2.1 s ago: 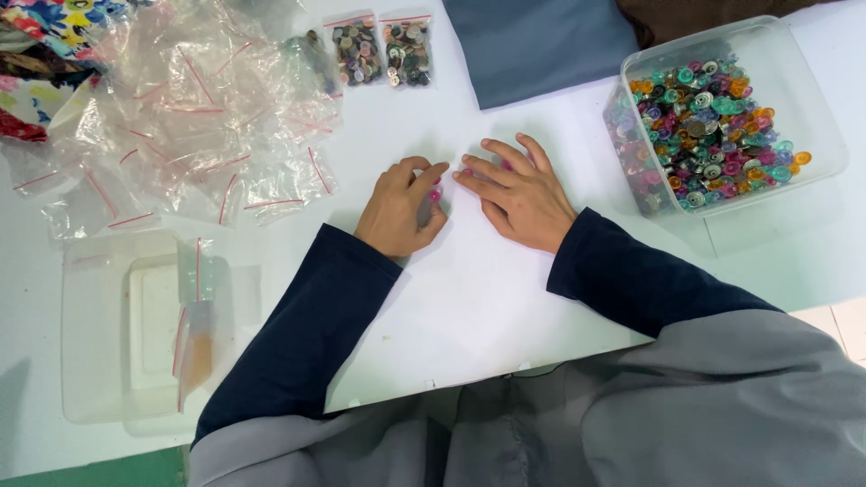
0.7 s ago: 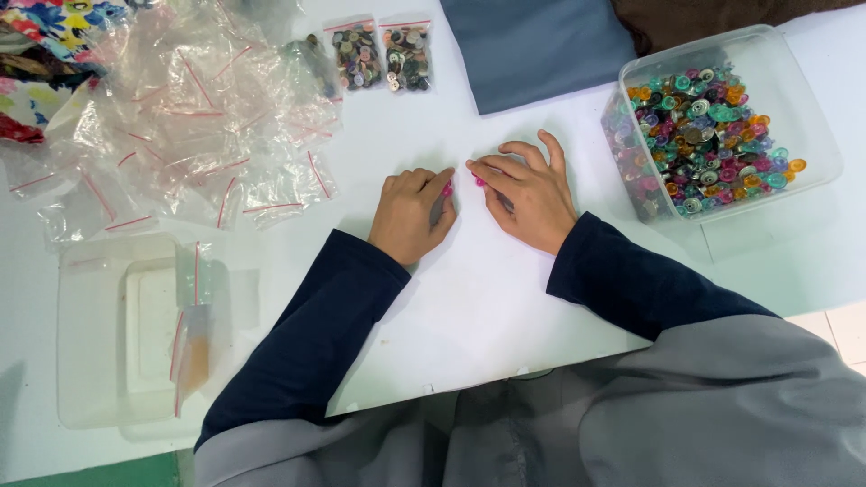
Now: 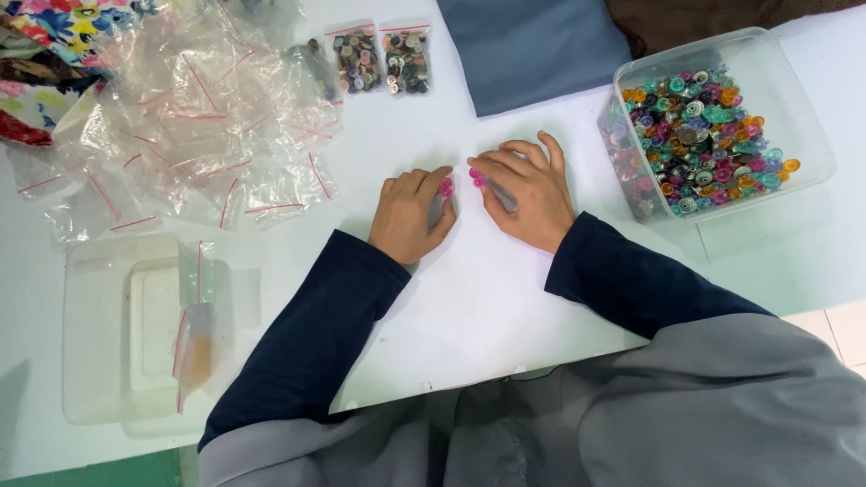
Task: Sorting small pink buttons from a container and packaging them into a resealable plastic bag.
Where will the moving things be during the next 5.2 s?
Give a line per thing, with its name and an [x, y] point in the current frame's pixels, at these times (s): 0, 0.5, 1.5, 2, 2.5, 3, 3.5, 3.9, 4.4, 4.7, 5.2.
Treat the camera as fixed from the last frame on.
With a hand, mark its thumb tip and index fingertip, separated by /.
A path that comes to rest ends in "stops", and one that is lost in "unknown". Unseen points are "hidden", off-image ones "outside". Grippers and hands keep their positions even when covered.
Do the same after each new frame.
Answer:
left hand: [447, 201]/[449, 171] [482, 190]/[486, 162] [640, 194]/[653, 141] [649, 158]/[652, 140] [671, 146]/[692, 116] [656, 116]/[710, 98] [639, 204]/[668, 156] [647, 160]/[668, 146] [683, 130]/[699, 121] [685, 144]/[700, 116] [647, 137]/[671, 139]
right hand: [483, 185]/[469, 163] [585, 181]/[573, 170] [629, 213]/[662, 152] [649, 164]/[660, 138] [725, 129]/[689, 105] [729, 134]/[724, 92] [681, 188]/[689, 157] [668, 194]/[672, 171] [709, 136]/[703, 120] [693, 172]/[693, 138] [717, 149]/[692, 138]

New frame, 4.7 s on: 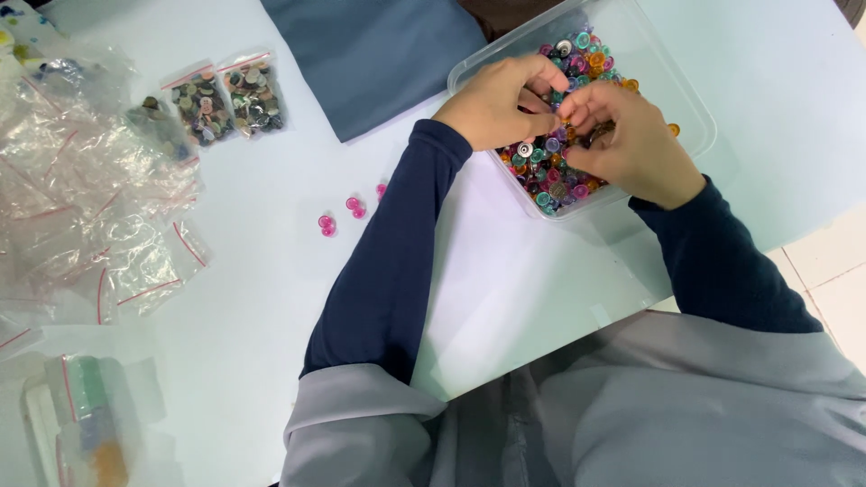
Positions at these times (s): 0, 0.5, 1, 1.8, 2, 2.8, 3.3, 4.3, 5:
pair of pink buttons: hidden hidden hidden [389, 147] [279, 196] [291, 245] [291, 248] [276, 258] [276, 258]
left hand: [556, 126]/[565, 92] [528, 120]/[552, 118] [546, 131]/[546, 128] [399, 145]/[401, 120] [294, 185]/[295, 153] [314, 250]/[295, 228] [313, 252]/[291, 223] [225, 276]/[184, 253] [240, 281]/[214, 253]
right hand: [568, 156]/[559, 120] [587, 126]/[560, 119] [591, 121]/[560, 128] [557, 102]/[549, 91] [450, 167]/[424, 153] [311, 236]/[299, 226] [316, 237]/[296, 221] [216, 288]/[182, 266] [236, 292]/[228, 287]

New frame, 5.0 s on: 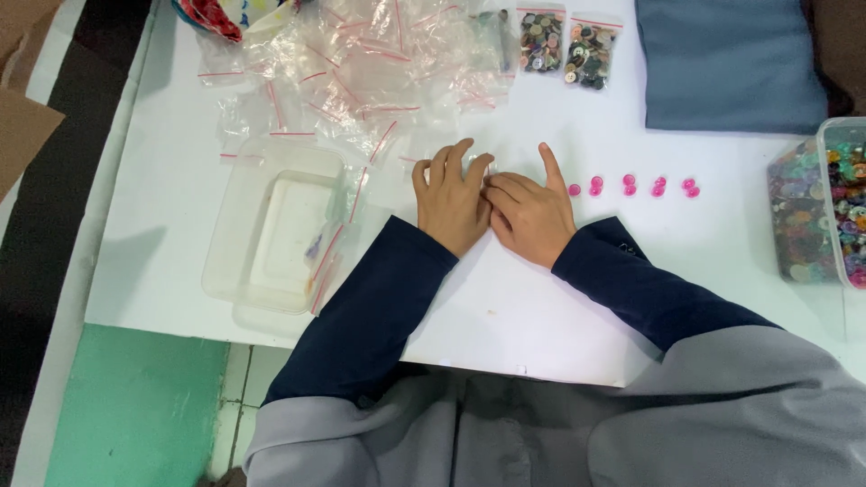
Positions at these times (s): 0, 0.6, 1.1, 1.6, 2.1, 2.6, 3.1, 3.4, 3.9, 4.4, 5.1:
clear zip bag with red seal: [474, 165] [513, 220] [539, 242] [528, 252] [523, 257] [517, 253] [536, 253] [532, 236] [499, 209] [544, 214] [571, 219]
pair of pink buttons: [572, 189] [572, 189] [572, 189] [572, 189] [572, 189] [572, 189] [572, 189] [572, 189] [564, 190] [604, 199] [573, 221]
left hand: [480, 193]/[486, 160] [519, 239]/[523, 193] [533, 230]/[521, 225] [541, 231]/[536, 223] [539, 240]/[533, 225] [542, 244]/[546, 215] [538, 233]/[558, 220] [535, 219]/[542, 217] [494, 164]/[519, 172] [561, 185]/[570, 198] [592, 188]/[600, 205]
right hand: [491, 200]/[486, 192] [537, 241]/[531, 239] [543, 235]/[549, 209] [555, 225]/[552, 210] [545, 231]/[545, 215] [546, 233]/[545, 233] [563, 240]/[559, 241] [561, 241]/[561, 225] [573, 205]/[553, 198] [602, 202]/[603, 188] [616, 221]/[608, 216]

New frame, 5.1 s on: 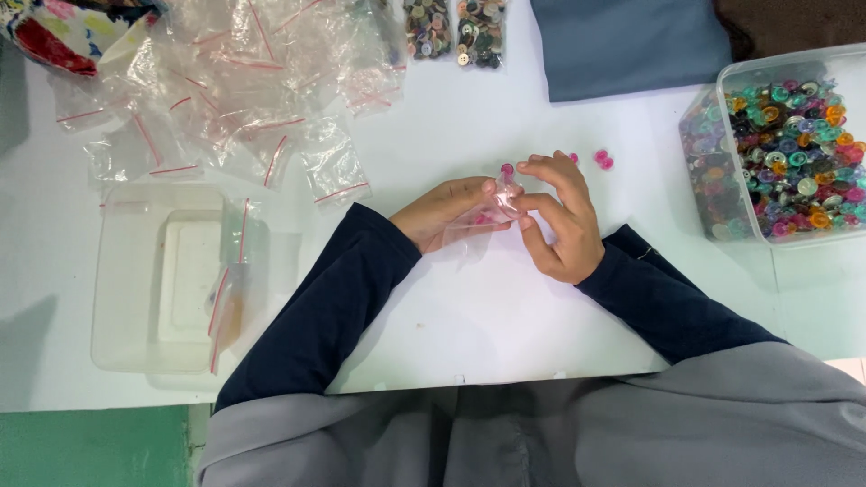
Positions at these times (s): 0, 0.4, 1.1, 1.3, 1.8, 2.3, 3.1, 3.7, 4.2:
clear zip bag with red seal: [480, 216] [469, 199] [471, 192] [463, 183] [449, 186] [458, 195] [486, 210] [463, 183] [472, 196]
pair of pink buttons: [507, 172] [507, 172] [507, 172] [507, 172] hidden hidden [526, 193] hidden hidden
pair of pink buttons: [483, 218] [468, 210] [469, 207] [461, 207] [443, 215] [445, 222] [461, 236] hidden hidden
left hand: [495, 181]/[510, 195] [471, 151]/[499, 168] [454, 143]/[492, 150] [446, 137]/[486, 145] [434, 135]/[480, 150] [458, 150]/[483, 158] [507, 191]/[517, 182] [446, 137]/[487, 141] [475, 153]/[497, 168]
right hand: [523, 213]/[515, 207] [523, 211]/[533, 183] [491, 233]/[498, 250] [488, 237]/[490, 218] [507, 201]/[488, 190] [507, 202]/[496, 200] [532, 194]/[524, 178] [528, 185]/[522, 154] [526, 186]/[518, 177]

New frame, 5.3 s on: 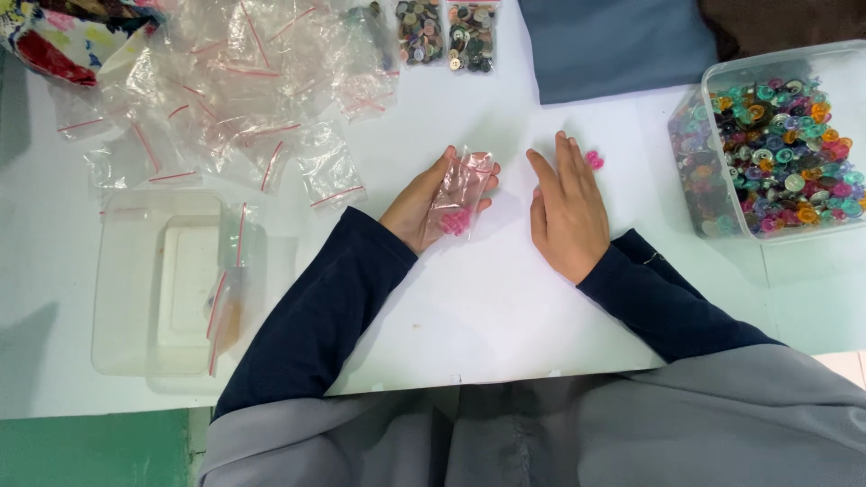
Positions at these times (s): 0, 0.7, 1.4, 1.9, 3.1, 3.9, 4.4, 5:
clear zip bag with red seal: [459, 195] [483, 208] [519, 188] [504, 166] [525, 162] [542, 155] [513, 173] [506, 131]
left hand: [452, 146]/[485, 157] [494, 174]/[505, 188] [534, 154]/[542, 166] [502, 113]/[532, 131] [500, 124]/[540, 134] [537, 191]/[535, 161] [524, 194]/[519, 177] [506, 184]/[498, 147]
right hand: [542, 192]/[533, 153] [537, 199]/[534, 194] [589, 168]/[575, 145] [559, 185]/[532, 173] [578, 187]/[589, 150] [556, 181]/[553, 175] [525, 192]/[531, 185] [522, 151]/[518, 150]

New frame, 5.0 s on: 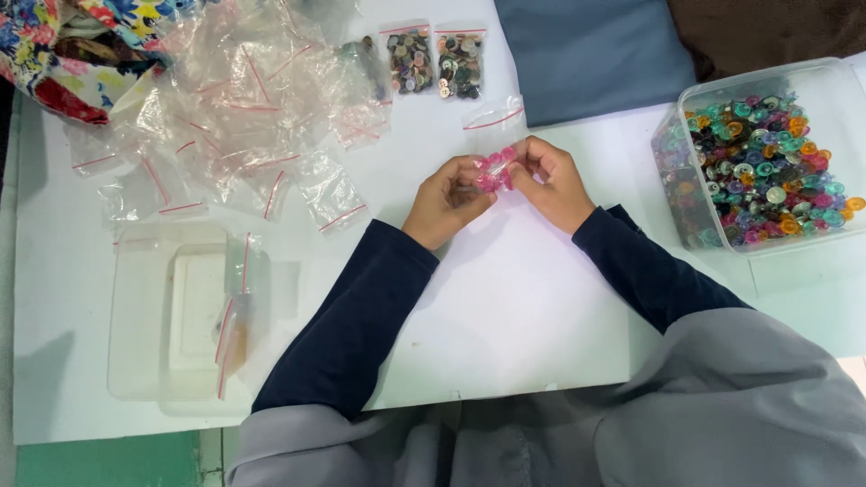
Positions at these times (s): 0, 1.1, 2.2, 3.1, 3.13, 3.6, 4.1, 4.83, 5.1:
left hand: [497, 199]/[487, 164] [494, 184]/[489, 170] [492, 182]/[487, 163] [495, 183]/[490, 162] [495, 183]/[489, 162] [478, 170]/[473, 153] [484, 174]/[478, 156] [490, 177]/[483, 156] [490, 178]/[483, 157]
right hand: [510, 167]/[506, 166] [497, 177]/[491, 178] [495, 186]/[495, 184] [494, 187]/[496, 182] [494, 187]/[496, 182] [498, 179]/[502, 172] [502, 180]/[500, 174] [507, 173]/[503, 168] [506, 170]/[499, 166]

